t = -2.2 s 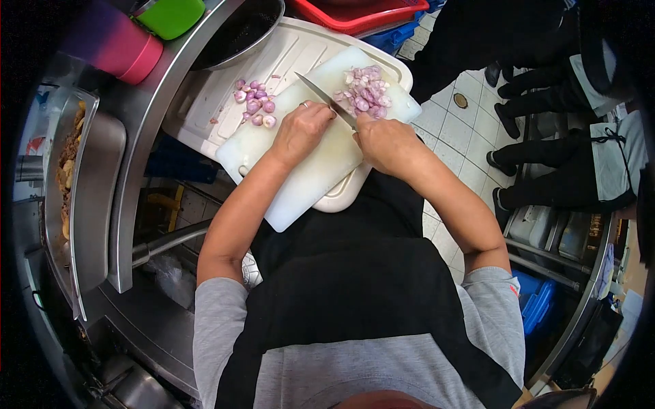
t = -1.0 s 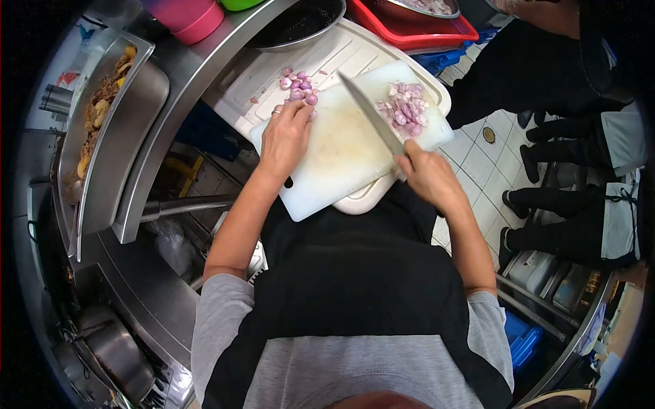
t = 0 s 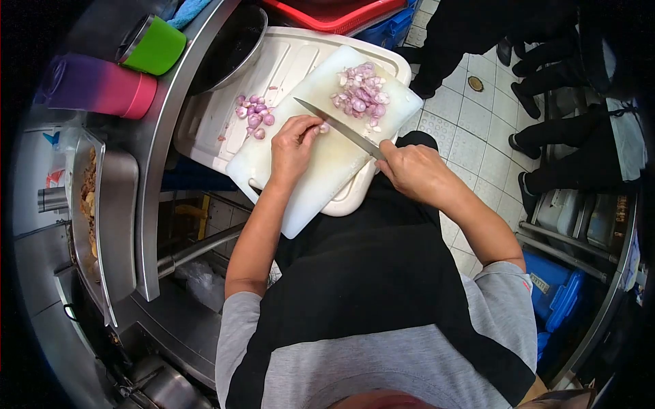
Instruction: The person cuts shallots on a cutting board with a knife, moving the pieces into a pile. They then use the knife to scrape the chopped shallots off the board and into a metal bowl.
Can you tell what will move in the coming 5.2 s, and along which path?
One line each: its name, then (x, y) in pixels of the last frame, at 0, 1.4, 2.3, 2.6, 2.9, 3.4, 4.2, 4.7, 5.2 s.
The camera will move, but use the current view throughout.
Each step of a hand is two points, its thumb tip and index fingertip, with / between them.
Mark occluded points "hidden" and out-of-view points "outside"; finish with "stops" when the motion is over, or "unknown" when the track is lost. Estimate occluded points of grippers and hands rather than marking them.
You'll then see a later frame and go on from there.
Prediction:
kitchen knife with black handle: (348, 133) (320, 118) (333, 128) (321, 120) (329, 117) (322, 120) (324, 125) (322, 123) (332, 123)
right hand: (381, 165)/(393, 157) (345, 142)/(357, 136) (363, 158)/(376, 151) (345, 149)/(357, 144) (356, 141)/(367, 134) (356, 145)/(362, 141) (352, 154)/(364, 147) (346, 151)/(359, 144) (361, 152)/(373, 145)

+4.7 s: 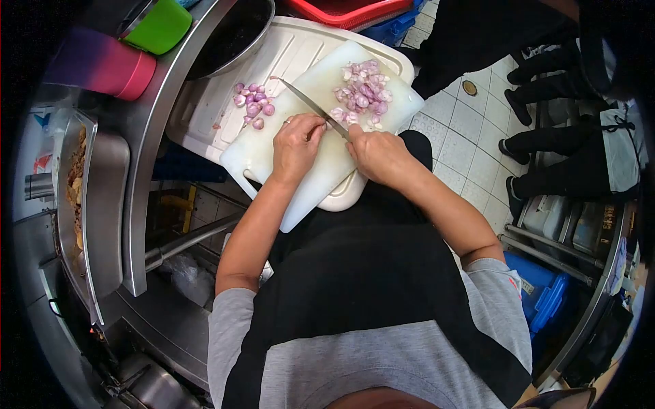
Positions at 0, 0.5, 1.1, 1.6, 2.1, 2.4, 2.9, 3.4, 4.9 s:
kitchen knife with black handle: (324, 116) (336, 117) (335, 119) (336, 120) (335, 120) (328, 115) (336, 121) (335, 101) (332, 129)
pale peeled shallot: (326, 125) (330, 124) (328, 123) (327, 124) (327, 123) (328, 124) (326, 123) (329, 122) (315, 134)
left hand: (322, 128)/(321, 122) (326, 129)/(328, 120) (323, 127)/(327, 121) (321, 129)/(325, 123) (324, 127)/(324, 123) (323, 127)/(323, 124) (323, 128)/(323, 124) (324, 124)/(326, 117) (309, 141)/(313, 133)
right hand: (348, 145)/(361, 140) (363, 147)/(375, 141) (364, 150)/(376, 143) (364, 151)/(376, 145) (363, 150)/(374, 145) (355, 142)/(366, 136) (362, 149)/(375, 144) (355, 128)/(364, 124) (355, 155)/(364, 147)

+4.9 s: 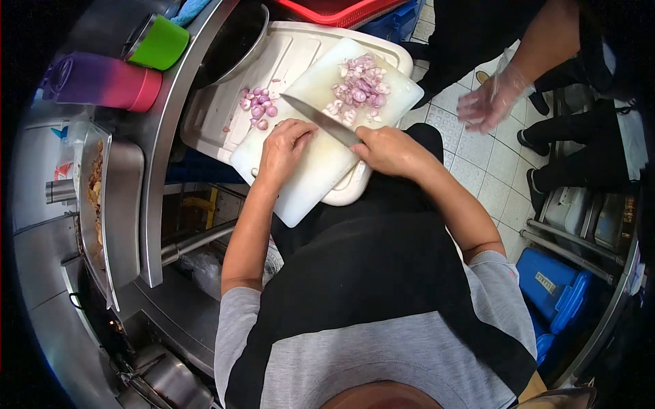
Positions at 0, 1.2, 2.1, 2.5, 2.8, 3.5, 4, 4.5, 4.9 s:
kitchen knife with black handle: (330, 125) (336, 143) (335, 141) (336, 143) (336, 146) (361, 75) (360, 84) (397, 97) (415, 120)
pale peeled shallot: (314, 131) hidden (313, 137) (313, 136) (313, 138) (334, 92) hidden hidden hidden
right hand: (353, 149)/(364, 141) (355, 164)/(363, 177) (357, 166)/(365, 176) (357, 168)/(366, 175) (360, 169)/(373, 173) (389, 106)/(403, 100) (400, 105)/(400, 88) (456, 130)/(456, 112) (444, 169)/(447, 154)

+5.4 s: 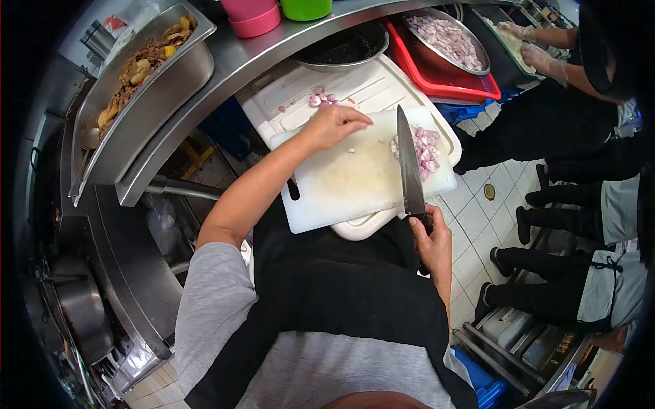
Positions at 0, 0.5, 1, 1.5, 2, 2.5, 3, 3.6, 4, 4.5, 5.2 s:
kitchen knife with black handle: (410, 176) (384, 180) (406, 172) (389, 160) (386, 153) (383, 152) (385, 148) (384, 152) (387, 157) (382, 154) (382, 148)
peeled purple shallot: hidden (318, 94) (373, 156) (375, 162) stops
left hand: (364, 127)/(372, 124) (325, 98)/(328, 94) (376, 161)/(378, 153) (369, 165)/(376, 159) stops
right hand: (411, 220)/(418, 212) (396, 214)/(402, 207) (416, 213)/(424, 207) (402, 195)/(412, 194) (400, 186)/(411, 185) (395, 187)/(406, 186) (395, 179)/(403, 178) (395, 187)/(404, 185) (398, 189)/(409, 188) (391, 190)/(402, 188) (392, 181)/(402, 183)

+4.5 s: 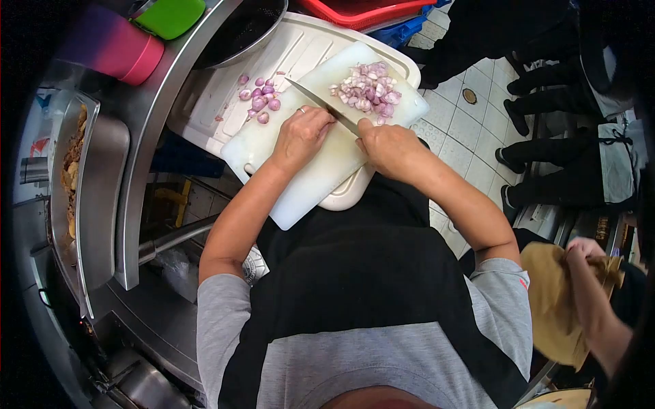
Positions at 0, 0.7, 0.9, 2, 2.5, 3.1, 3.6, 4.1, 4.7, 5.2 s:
kitchen knife with black handle: (332, 111) (329, 106) (339, 115) (346, 108) (335, 105) (343, 109) (334, 107) (343, 109) (345, 114) (349, 117)
peeled purple shallot: (274, 104) (274, 104) (273, 104) (334, 115) stops
left hand: (330, 125)/(330, 121) (327, 127)/(330, 120) (283, 113)/(286, 103) (334, 117)/(334, 110) (333, 117)/(333, 111) (332, 118)/(332, 113) (333, 118)/(331, 114) (336, 116)/(334, 108) (333, 120)/(334, 114) (332, 119)/(333, 114)
right hand: (359, 143)/(370, 136) (355, 133)/(367, 130) (366, 143)/(378, 137) (370, 136)/(382, 128) (364, 135)/(375, 130) (366, 135)/(379, 129) (358, 138)/(371, 134) (369, 138)/(379, 131) (370, 146)/(380, 140) (376, 151)/(389, 147)

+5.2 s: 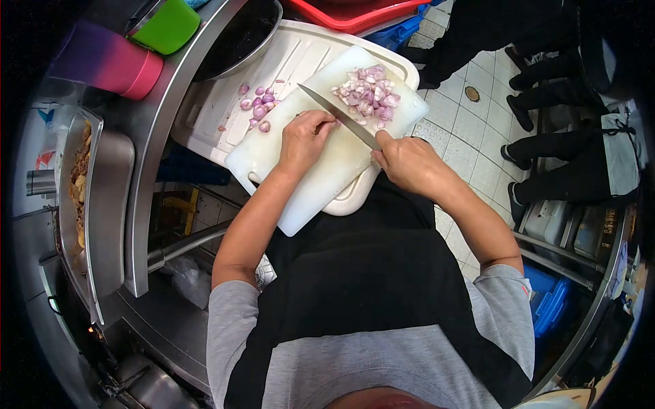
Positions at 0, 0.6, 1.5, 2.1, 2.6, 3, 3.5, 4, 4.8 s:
kitchen knife with black handle: (348, 123) (352, 125) (346, 101) (364, 116) (363, 132) (351, 123) (345, 118) (342, 117) (353, 126)
peeled purple shallot: (264, 126) (264, 126) (269, 124) (334, 122) (338, 125) stops
left hand: (332, 125)/(332, 120) (333, 125)/(332, 121) (276, 131)/(280, 120) (337, 125)/(337, 115) (336, 128)/(335, 121) stops
right hand: (376, 155)/(389, 150) (379, 158)/(390, 152) (373, 132)/(383, 127) (391, 147)/(402, 142) (392, 166)/(405, 160) (377, 152)/(389, 147) (371, 146)/(382, 139) (368, 144)/(380, 140) (381, 161)/(392, 156)

